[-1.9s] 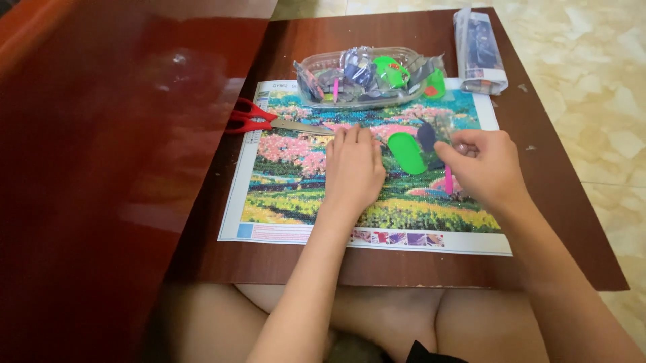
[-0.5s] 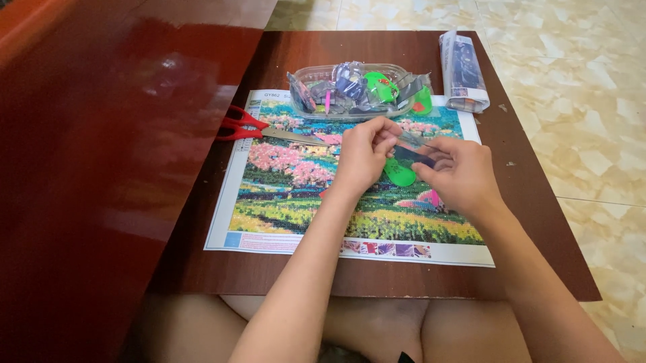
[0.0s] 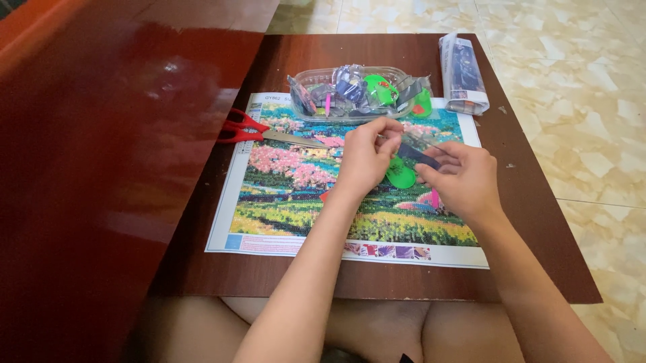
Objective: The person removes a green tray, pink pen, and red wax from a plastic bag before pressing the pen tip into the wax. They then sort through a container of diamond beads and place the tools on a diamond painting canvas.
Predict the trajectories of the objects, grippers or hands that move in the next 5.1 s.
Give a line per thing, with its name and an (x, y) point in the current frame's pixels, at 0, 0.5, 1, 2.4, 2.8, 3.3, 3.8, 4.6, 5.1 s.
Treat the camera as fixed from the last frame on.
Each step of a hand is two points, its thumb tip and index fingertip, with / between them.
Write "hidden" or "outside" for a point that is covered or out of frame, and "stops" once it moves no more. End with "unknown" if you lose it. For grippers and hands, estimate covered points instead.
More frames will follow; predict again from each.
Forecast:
small clear bag of dark beads: (415, 152) (421, 159) (417, 155) (403, 140) (343, 92) hidden hidden hidden hidden
left hand: (396, 141)/(403, 130) (366, 146)/(370, 141) (390, 153)/(400, 147) (391, 136)/(400, 131) (336, 94)/(344, 95) (332, 115)/(336, 88) (308, 170)/(308, 172) (307, 164)/(305, 168) (309, 164)/(306, 173)
right hand: (419, 169)/(426, 154) (421, 175)/(432, 162) (418, 168)/(424, 153) (412, 136)/(406, 144) (421, 150)/(404, 159) (431, 189)/(433, 189) (392, 173)/(424, 159) (392, 178)/(408, 161) (388, 171)/(413, 160)

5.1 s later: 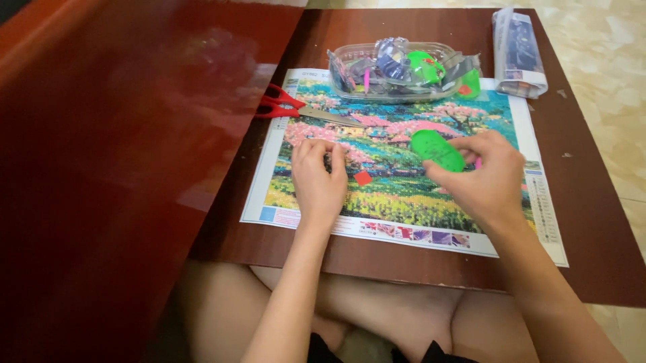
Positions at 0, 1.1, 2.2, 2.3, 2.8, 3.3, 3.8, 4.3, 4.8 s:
green oval tray: (437, 151) (462, 152) (429, 157) (436, 154) (466, 155) (437, 156) (412, 161) stops
pink applicator pen: (478, 161) (478, 161) (478, 161) (478, 161) (478, 161) (478, 161) (478, 161) (489, 163) (425, 135)
red wax square: (362, 177) (362, 177) (362, 177) (362, 177) (362, 177) (362, 178) (362, 178) (350, 163) (345, 163)
left hand: (340, 148)/(337, 158) (394, 141)/(411, 132) (403, 157)/(404, 143) (391, 149)/(387, 141) (359, 159)/(347, 156) (370, 173)/(356, 162) (367, 185)/(357, 171) (352, 166)/(354, 162) (350, 160)/(358, 154)
right hand: (423, 159)/(450, 149) (447, 173)/(467, 156) (410, 176)/(430, 161) (421, 169)/(442, 158) (455, 170)/(479, 152) (437, 174)/(451, 147) (478, 169)/(492, 154) (493, 168)/(496, 129) (415, 159)/(384, 141)

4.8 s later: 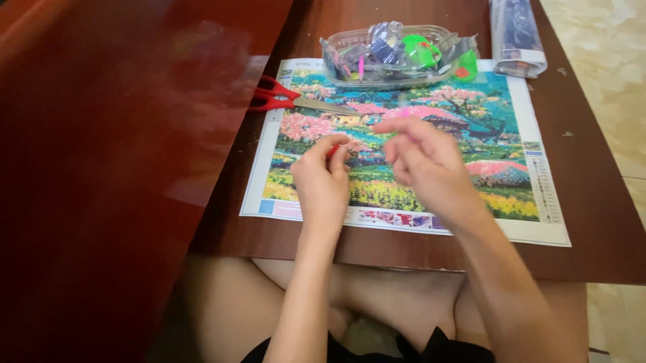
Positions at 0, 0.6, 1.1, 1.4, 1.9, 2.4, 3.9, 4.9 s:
pink applicator pen: (406, 115) (445, 173) (435, 152) (432, 160) (434, 162) (419, 175) (435, 164) (441, 165)
red wax square: (333, 151) (353, 153) (383, 144) (381, 146) (382, 147) hidden (385, 153) (393, 146)
left hand: (340, 149)/(348, 142) (357, 156)/(362, 138) (383, 145)/(381, 137) (379, 147)/(386, 130) (388, 151)/(393, 138) (375, 148)/(370, 155) (355, 128)/(385, 141) (387, 141)/(391, 128)
right hand: (404, 144)/(373, 128) (426, 140)/(400, 123) (405, 131)/(395, 128) (390, 152)/(392, 143) (400, 150)/(398, 146) (390, 160)/(385, 159) (397, 148)/(395, 145) (402, 146)/(400, 144)

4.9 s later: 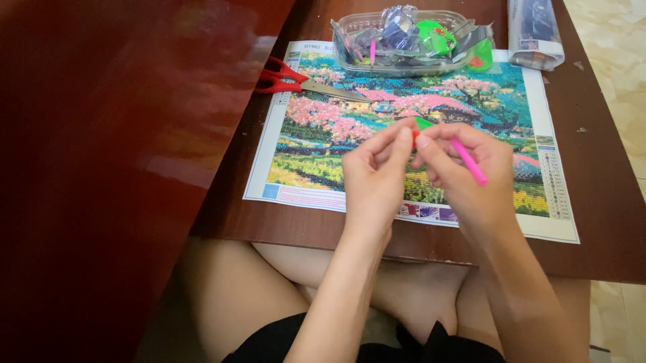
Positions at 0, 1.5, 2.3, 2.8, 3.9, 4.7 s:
pink applicator pen: (467, 160) (498, 143) (487, 163) (489, 148) (493, 139) (492, 140)
red wax square: (414, 138) (410, 144) (412, 151) (416, 134) (403, 134) (407, 134)
left hand: (408, 133)/(412, 120) (404, 150)/(406, 134) (410, 130)/(415, 144) (414, 140)/(414, 129) stops
right hand: (423, 139)/(420, 137) (458, 123)/(442, 117) (424, 158)/(439, 135) (433, 146)/(445, 122) (447, 129)/(449, 129) (441, 130)/(447, 129)

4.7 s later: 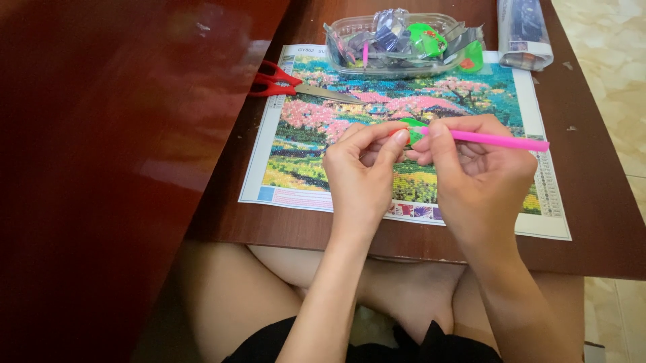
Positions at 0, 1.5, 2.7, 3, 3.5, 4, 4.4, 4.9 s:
pink applicator pen: (482, 139) (470, 128) (483, 154) (496, 155) (497, 157) (488, 148) (479, 152) (482, 149)
left hand: (404, 139)/(405, 129) (361, 138)/(371, 153) (388, 140)/(391, 120) (397, 140)/(403, 121) (411, 143)/(415, 135) (402, 137)/(402, 124) (396, 138)/(397, 123) (400, 141)/(402, 128)
right hand: (433, 130)/(438, 129) (484, 114)/(474, 117) (421, 142)/(434, 124) (418, 147)/(446, 127) (422, 148)/(446, 133) (462, 125)/(445, 97) (432, 136)/(436, 132) (435, 133)/(436, 132)

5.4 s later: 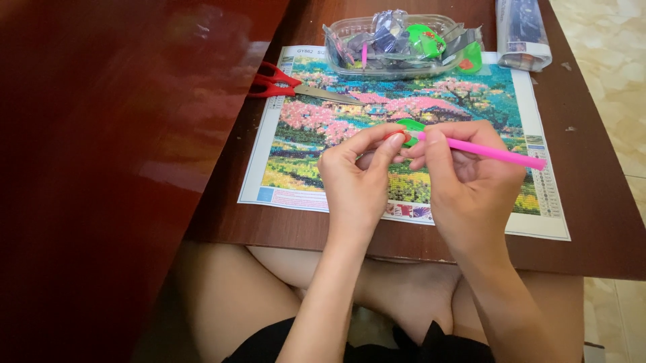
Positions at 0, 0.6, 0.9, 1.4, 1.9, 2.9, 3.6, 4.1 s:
pink applicator pen: (477, 150) (462, 165) (464, 169) (465, 129) (465, 136) (489, 147) (472, 158) (490, 149)
red wax square: (400, 136) (405, 140) (406, 141) (397, 136) (399, 136) (406, 139) (407, 141) (412, 143)
right hand: (429, 138)/(431, 136) (420, 149)/(419, 139) (424, 148)/(427, 134) (480, 121)/(468, 122) (473, 123)/(466, 124) (437, 133)/(438, 134) (422, 144)/(424, 136) (464, 130)/(450, 133)

